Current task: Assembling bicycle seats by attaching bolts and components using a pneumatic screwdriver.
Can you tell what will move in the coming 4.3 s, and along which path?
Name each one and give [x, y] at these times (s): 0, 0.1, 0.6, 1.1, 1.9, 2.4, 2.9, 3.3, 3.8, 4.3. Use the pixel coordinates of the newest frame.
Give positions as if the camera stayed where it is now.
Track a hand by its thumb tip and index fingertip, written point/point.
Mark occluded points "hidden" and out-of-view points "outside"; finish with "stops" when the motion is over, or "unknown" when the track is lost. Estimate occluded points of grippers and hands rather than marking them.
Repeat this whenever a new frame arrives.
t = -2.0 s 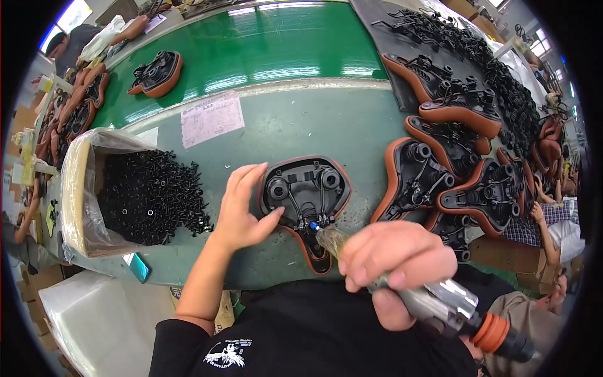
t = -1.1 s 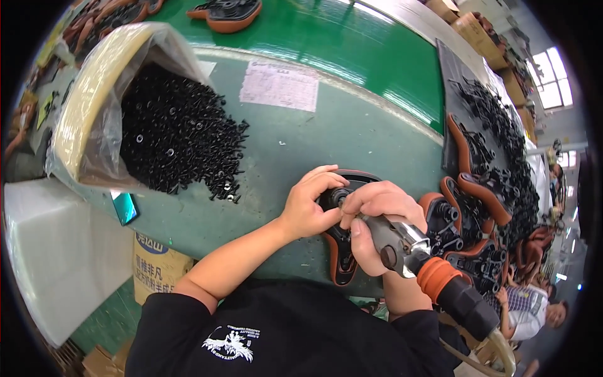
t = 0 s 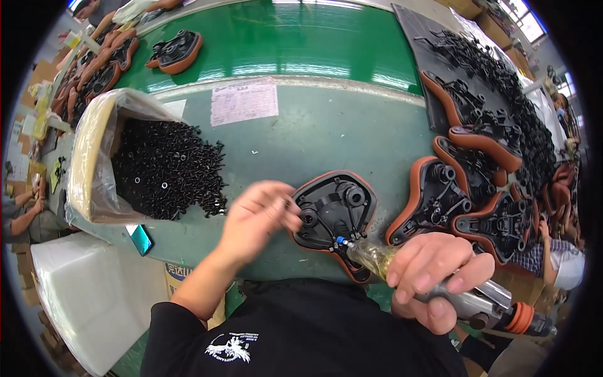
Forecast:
pneumatic screwdriver: [448, 290] [450, 294] [470, 299] [475, 280] [443, 252] [424, 242] [426, 209] [426, 188] [449, 221] [494, 258]
brown bicycle saddle: [334, 215] [334, 215] [334, 215] [338, 221] [344, 225] [341, 231] [340, 234] [340, 233] [361, 240] [260, 82]
small black bolt: [287, 200] [322, 234] [345, 247] hidden hidden hidden hidden hidden hidden hidden
left hand: [277, 200]/[288, 194] [310, 230]/[328, 224] [337, 255]/[352, 245] [333, 208]/[350, 181] [347, 212]/[350, 192] [359, 210]/[359, 188] [358, 208]/[360, 185] [353, 206]/[356, 184] [348, 204]/[353, 185] [221, 72]/[209, 69]
right hand: [419, 304]/[454, 284] [432, 311]/[464, 290] [432, 308]/[464, 292] [436, 270]/[466, 256] [397, 228]/[421, 213] [409, 233]/[426, 207] [377, 193]/[396, 173] [370, 182]/[381, 162] [394, 207]/[415, 188] [501, 247]/[505, 235]

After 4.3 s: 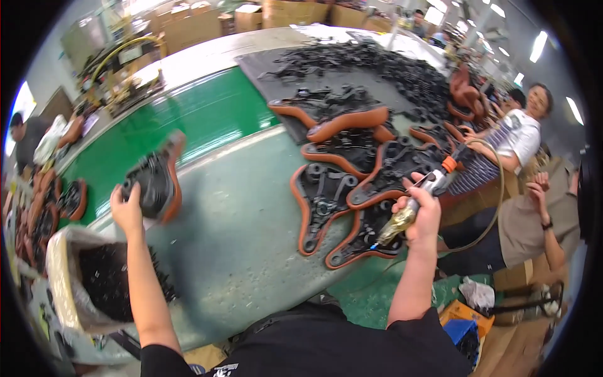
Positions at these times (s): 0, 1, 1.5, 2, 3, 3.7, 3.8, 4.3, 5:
pneumatic screwdriver: [416, 201] [289, 231] [304, 266] [295, 277] [230, 262] [230, 264] [244, 281] [308, 263] [353, 250]
brown bicycle saddle: [156, 183] [94, 177] stops
brown bicycle saddle: [320, 200] [249, 259] [241, 254] [241, 254] [259, 255] [265, 259] [261, 259] stops
small black bolt: hidden hidden [230, 284] [242, 293] hidden hidden hidden hidden hidden
left hand: [132, 185]/[123, 185] [176, 280]/[173, 278] [222, 289]/[225, 280] [239, 291]/[251, 287] [242, 260]/[225, 244] [246, 267]/[227, 254] [244, 280]/[226, 267] [201, 267]/[200, 270] [264, 279]/[267, 272]
right hand: [413, 188]/[414, 176] [288, 259]/[276, 249] [295, 286]/[292, 253] [263, 303]/[271, 279] [220, 262]/[220, 247] [216, 273]/[199, 261] [234, 287]/[219, 271] [294, 280]/[301, 256] [321, 274]/[333, 245]

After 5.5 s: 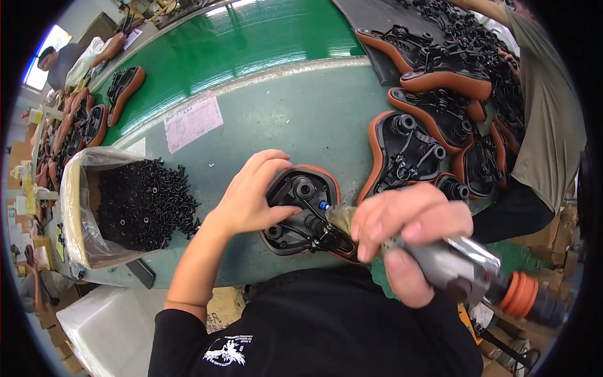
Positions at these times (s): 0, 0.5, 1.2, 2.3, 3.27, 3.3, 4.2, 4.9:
pneumatic screwdriver: [448, 267] [382, 215] [428, 229] [369, 199] [397, 299] [391, 305] [277, 258] [266, 259]
brown bicycle saddle: [303, 215] [301, 223] [280, 199] [120, 86] stops
brown bicycle saddle: [402, 156] [402, 156] [402, 156] [292, 212] [284, 206] [284, 206] [297, 206] [298, 206]
left hand: [293, 204]/[287, 159] [305, 202]/[305, 182] [273, 187]/[271, 164] [210, 229]/[208, 225] [278, 263]/[290, 254] [276, 264]/[290, 253] [281, 213]/[265, 197] [286, 215]/[267, 193]
right hand: [384, 258]/[413, 236] [315, 200]/[310, 182] [369, 213]/[391, 190] [357, 225]/[352, 207] [340, 318]/[364, 299] [339, 323]/[362, 307] [257, 242]/[273, 221] [255, 246]/[263, 226]

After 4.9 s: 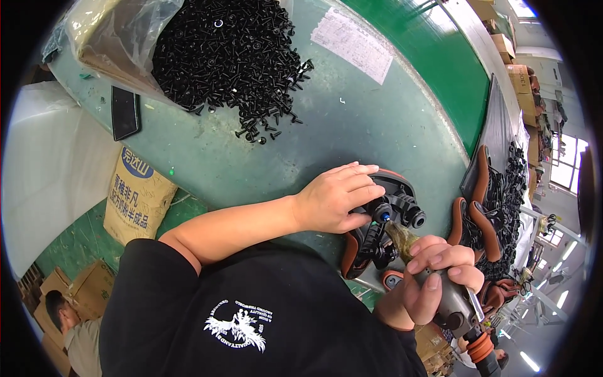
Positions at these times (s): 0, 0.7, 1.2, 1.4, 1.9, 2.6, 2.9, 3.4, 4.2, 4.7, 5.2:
pneumatic screwdriver: [445, 297] [437, 298] [435, 286] [436, 276] [457, 319] [455, 345] [456, 345] [460, 323] [453, 281] [414, 330] [419, 286]
brown bicycle saddle: [379, 219] [380, 220] [378, 220] [375, 221] [373, 219] [373, 219] [373, 219] [367, 227] [363, 237] outside hidden
brown bicycle saddle: [433, 295] [433, 295] [433, 295] [433, 295] [433, 295] [433, 295] [433, 295] [433, 295] [433, 295] [433, 295] [432, 268]
left hand: [363, 215]/[380, 192] [361, 212]/[378, 189] [361, 214]/[377, 190] [362, 213]/[375, 188] [291, 132]/[296, 125] [372, 272]/[389, 268] [388, 267]/[389, 267] [373, 216]/[405, 206] [388, 222]/[407, 207] outside [261, 128]/[265, 120]
right hand: [431, 277]/[457, 275] [409, 268]/[439, 268] [408, 250]/[430, 252] [398, 231]/[420, 230] [441, 309]/[462, 303] [436, 349]/[458, 345] [437, 343]/[456, 343] [447, 293]/[467, 297] [433, 240]/[456, 237] [404, 315]/[411, 315] [405, 279]/[412, 271]

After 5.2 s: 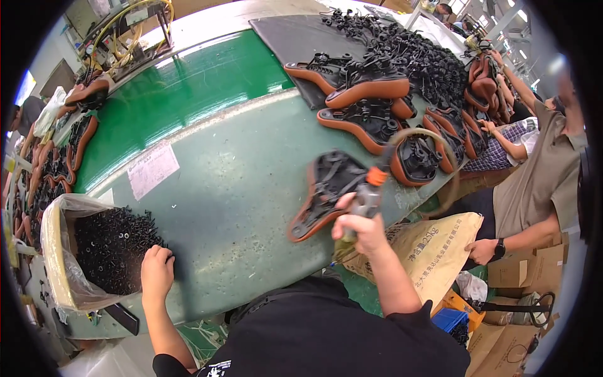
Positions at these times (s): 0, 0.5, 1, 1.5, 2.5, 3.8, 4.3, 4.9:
pneumatic screwdriver: [364, 205] [335, 199] [230, 271] [255, 277] [295, 223] [250, 249] [245, 211] [289, 241]
brown bicycle saddle: [328, 191] [250, 225] [229, 243] [229, 243] [265, 221] [273, 223] [274, 227] [262, 225]
left hand: [171, 260]/[167, 256] [174, 260]/[170, 259] [242, 251]/[244, 244] [244, 247]/[259, 248] [249, 227]/[237, 203] [262, 222]/[246, 205] [260, 220]/[243, 206] [177, 266]/[171, 261]
right hand: [341, 219]/[341, 207] [314, 225]/[305, 200] [273, 251]/[252, 221] [295, 289]/[254, 255] [249, 228]/[247, 212] [245, 247]/[237, 233] [223, 218]/[212, 201] [275, 251]/[279, 226]

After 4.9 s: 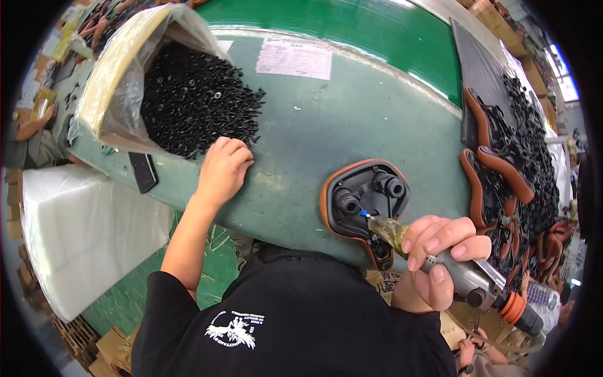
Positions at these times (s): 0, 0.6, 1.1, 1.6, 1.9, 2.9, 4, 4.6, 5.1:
pneumatic screwdriver: [457, 273] [481, 316] [491, 306] [471, 260] [462, 252] [447, 215] [513, 163] [500, 199] [430, 217]
brown bicycle saddle: [366, 205] [366, 205] [366, 205] [360, 208] [360, 211] [357, 214] hidden hidden hidden
brown bicycle saddle: [507, 172] [507, 172] [507, 172] [507, 172] [507, 172] [507, 172] [505, 171] [474, 165] [362, 202]
left hand: [249, 165]/[248, 158] [369, 253]/[385, 248] [377, 246]/[390, 231] [370, 196]/[389, 177] [372, 199]/[383, 179] [380, 196]/[394, 177] [251, 145]/[251, 131] [247, 141]/[243, 137] [294, 172]/[304, 172]
right hand: [435, 268]/[459, 255] [453, 325]/[478, 317] [460, 303]/[486, 298] [432, 221]/[457, 215] [421, 216]/[442, 208] [406, 186]/[418, 168] [519, 149]/[524, 150] [498, 194]/[496, 165] [404, 239]/[404, 221]

